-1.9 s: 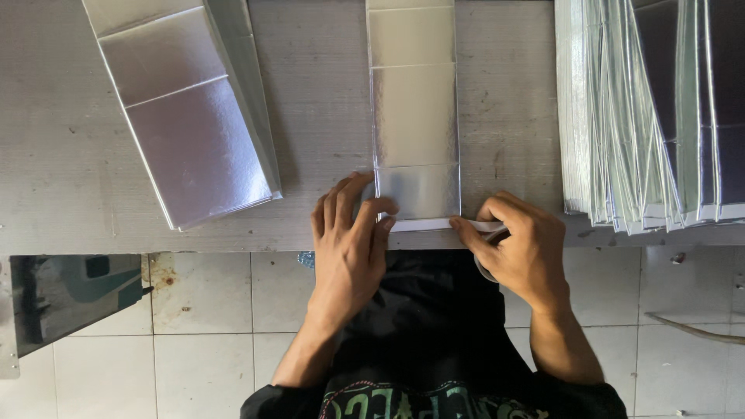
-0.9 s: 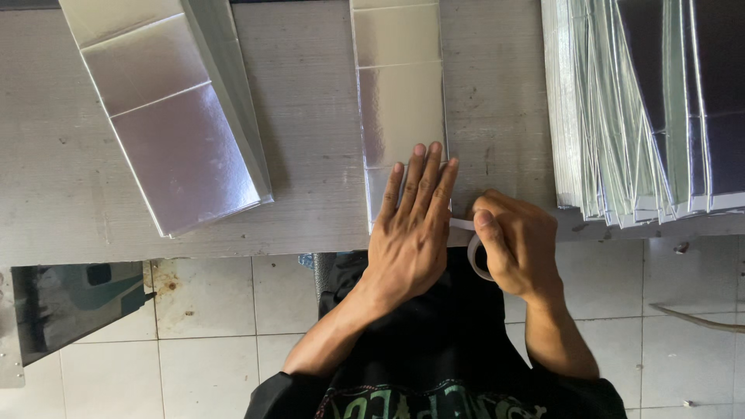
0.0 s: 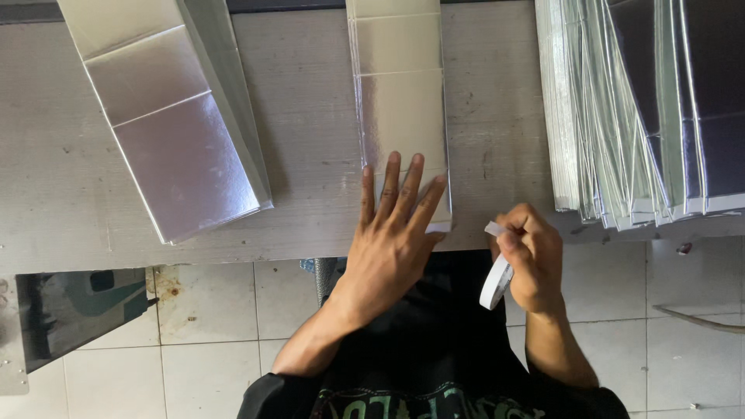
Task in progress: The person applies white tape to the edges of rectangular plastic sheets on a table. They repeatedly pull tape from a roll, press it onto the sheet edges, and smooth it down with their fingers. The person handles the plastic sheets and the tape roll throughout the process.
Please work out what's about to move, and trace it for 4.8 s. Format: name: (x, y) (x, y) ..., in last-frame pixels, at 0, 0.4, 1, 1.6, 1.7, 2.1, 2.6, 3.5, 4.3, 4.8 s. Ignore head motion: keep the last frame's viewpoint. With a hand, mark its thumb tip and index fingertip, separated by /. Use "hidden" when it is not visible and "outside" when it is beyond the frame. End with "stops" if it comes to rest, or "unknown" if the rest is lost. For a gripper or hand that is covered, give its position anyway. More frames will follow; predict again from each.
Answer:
white tape roll: (498, 279) (487, 280) (717, 300) outside (744, 313) (473, 274) (417, 269) (414, 265) (469, 256) (488, 254)
creased silver sheet: (402, 99) (403, 89) (709, 44) (738, 31) stops
left hand: (439, 236)/(447, 184) (455, 239)/(452, 213) (422, 225)/(417, 195) (427, 222)/(422, 188) (424, 224)/(418, 191) (359, 223)/(381, 200) (359, 225)/(379, 215) (367, 229)/(378, 217) (375, 233)/(380, 220) (374, 230)/(381, 217)
right hand: (505, 236)/(500, 246) (476, 244)/(491, 231) outside outside outside (472, 248)/(453, 207) (396, 238)/(402, 244) (388, 224)/(399, 234) (435, 244)/(454, 231) (449, 229)/(487, 234)

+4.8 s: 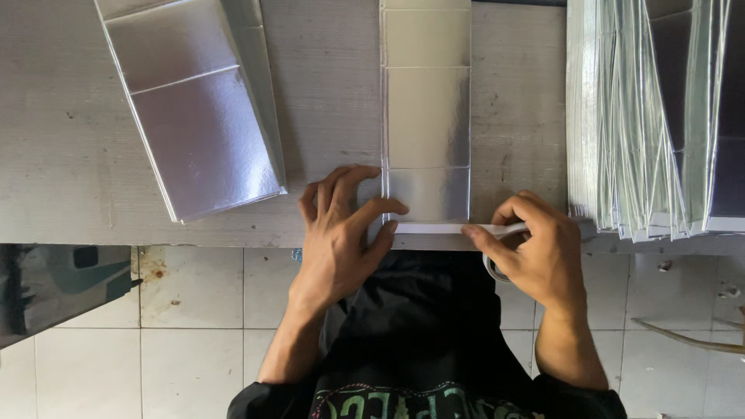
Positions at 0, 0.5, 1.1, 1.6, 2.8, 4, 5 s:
white tape roll: (501, 256) (499, 256) (501, 256) (496, 259) (513, 278) (710, 312) outside
creased silver sheet: (428, 87) (428, 89) (429, 90) (424, 89) (421, 91) (619, 42) (740, 44)
left hand: (390, 224)/(400, 211) (391, 224)/(400, 210) (415, 219)/(402, 214) (447, 217)/(473, 177) (458, 230)/(471, 181) (435, 222)/(436, 204) (437, 220)/(441, 201)
right hand: (463, 229)/(501, 236) (463, 225)/(503, 235) (461, 224)/(500, 234) (477, 218)/(480, 227) (527, 262)/(535, 255) outside outside

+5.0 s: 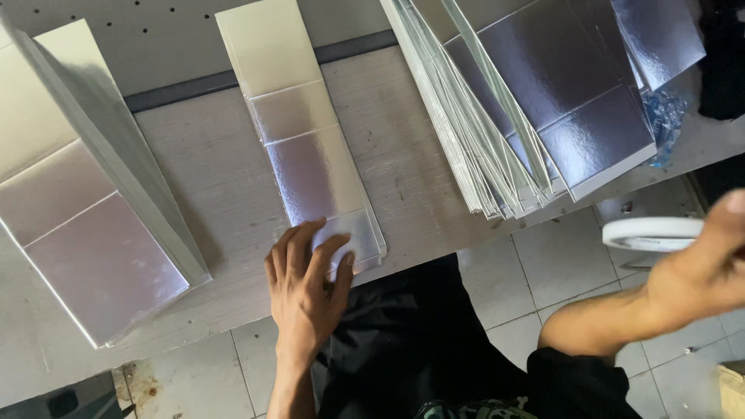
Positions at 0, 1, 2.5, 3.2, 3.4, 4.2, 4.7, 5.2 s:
white tape roll: (654, 234) (373, 302) (359, 304) (370, 291) (374, 288) (420, 275) stops
creased silver sheet: (303, 137) (303, 137) (301, 149) (306, 149) (305, 148) (308, 152) stops
left hand: (348, 255)/(345, 238) (295, 275)/(308, 258) (307, 281)/(307, 260) (318, 283)/(322, 270) stops
right hand: (737, 202)/(717, 218) (332, 268)/(338, 274) (321, 275)/(336, 281) (320, 283)/(336, 269) (340, 264)/(357, 258) (385, 260)/(411, 258) stops

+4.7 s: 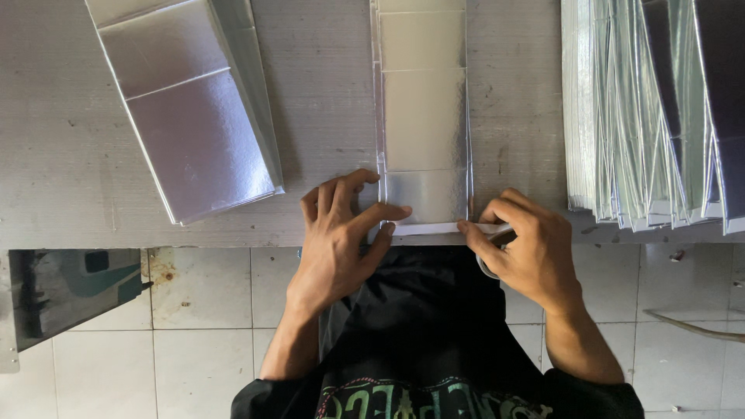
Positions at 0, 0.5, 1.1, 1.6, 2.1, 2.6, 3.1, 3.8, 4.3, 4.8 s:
white tape roll: (495, 255) (494, 256) (494, 255) (490, 257) (491, 256) (508, 294) (508, 293) outside outside (510, 320)
creased silver sheet: (424, 90) (425, 90) (427, 90) (427, 90) (427, 93) (429, 99) (462, 75) outside outside outside
creased silver sheet: hidden hidden hidden hidden hidden hidden hidden (447, 68) (447, 68) (476, 67)
left hand: (389, 229)/(401, 216) (390, 231)/(400, 217) (420, 227)/(402, 216) (407, 213)/(421, 189) (461, 219)/(473, 171) (448, 250)/(471, 201) (496, 274)/(494, 245) (449, 224)/(440, 179) (449, 229)/(444, 184) (484, 276)/(484, 256)
right hand: (459, 226)/(490, 237) (457, 226)/(489, 237) (456, 226)/(485, 235) (479, 221)/(481, 234) (477, 230)/(487, 239) (515, 284)/(521, 285) (504, 258)/(533, 258) outside outside (483, 355)/(487, 244)

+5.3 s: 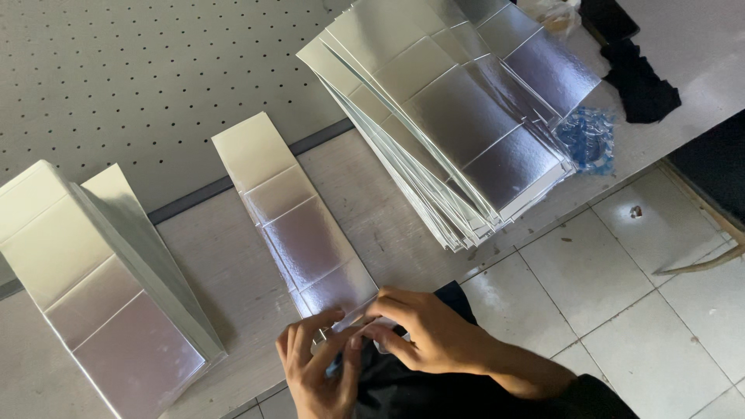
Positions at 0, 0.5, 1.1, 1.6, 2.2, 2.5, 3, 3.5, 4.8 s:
white tape roll: (390, 350) (388, 334) (394, 316) hidden hidden hidden hidden (404, 320) hidden
left hand: (355, 336)/(359, 329) (313, 326)/(281, 289) (298, 329)/(294, 305) (296, 336)/(306, 327) (303, 338)/(307, 332) (312, 343)/(311, 334) (315, 346)/(314, 334) (315, 342)/(315, 332) (311, 322)/(300, 297)
right hand: (369, 333)/(362, 325) (362, 297)/(368, 300) (367, 295)/(372, 304) (318, 335)/(333, 340) (319, 336)/(331, 336) (321, 335)/(337, 337) (339, 337)/(353, 317) (372, 309)/(387, 307) (373, 298)/(386, 305)

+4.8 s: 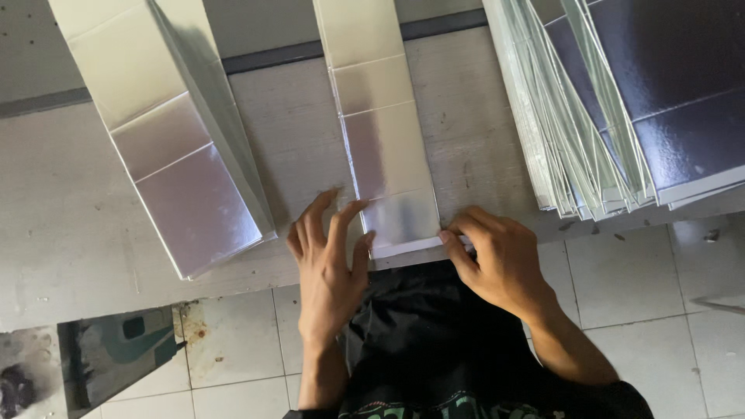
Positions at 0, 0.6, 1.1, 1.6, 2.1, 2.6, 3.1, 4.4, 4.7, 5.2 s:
white tape roll: hidden hidden (498, 288) (495, 295) (477, 290) (459, 279) (562, 292) (677, 300) (470, 286) (411, 281)
creased silver sheet: (380, 114) (384, 114) (394, 115) (396, 117) (393, 114) (388, 112) (483, 51) (657, 7) (657, 7) hidden
left hand: (375, 237)/(373, 208) (442, 234)/(443, 188) (445, 252)/(453, 204) (450, 254)/(446, 228) (438, 260)/(446, 236) (448, 252)/(432, 262) (407, 228)/(386, 193) (411, 252)/(389, 206) (382, 255)/(366, 218) (379, 260)/(371, 233)
right hand: (444, 235)/(453, 246) (452, 266)/(479, 277) (473, 240)/(481, 242) (463, 249)/(469, 249) (453, 240)/(469, 241) (454, 234)/(472, 228) (574, 245)/(598, 242) (662, 303)/(688, 234) (478, 264)/(456, 238) (398, 254)/(398, 256)

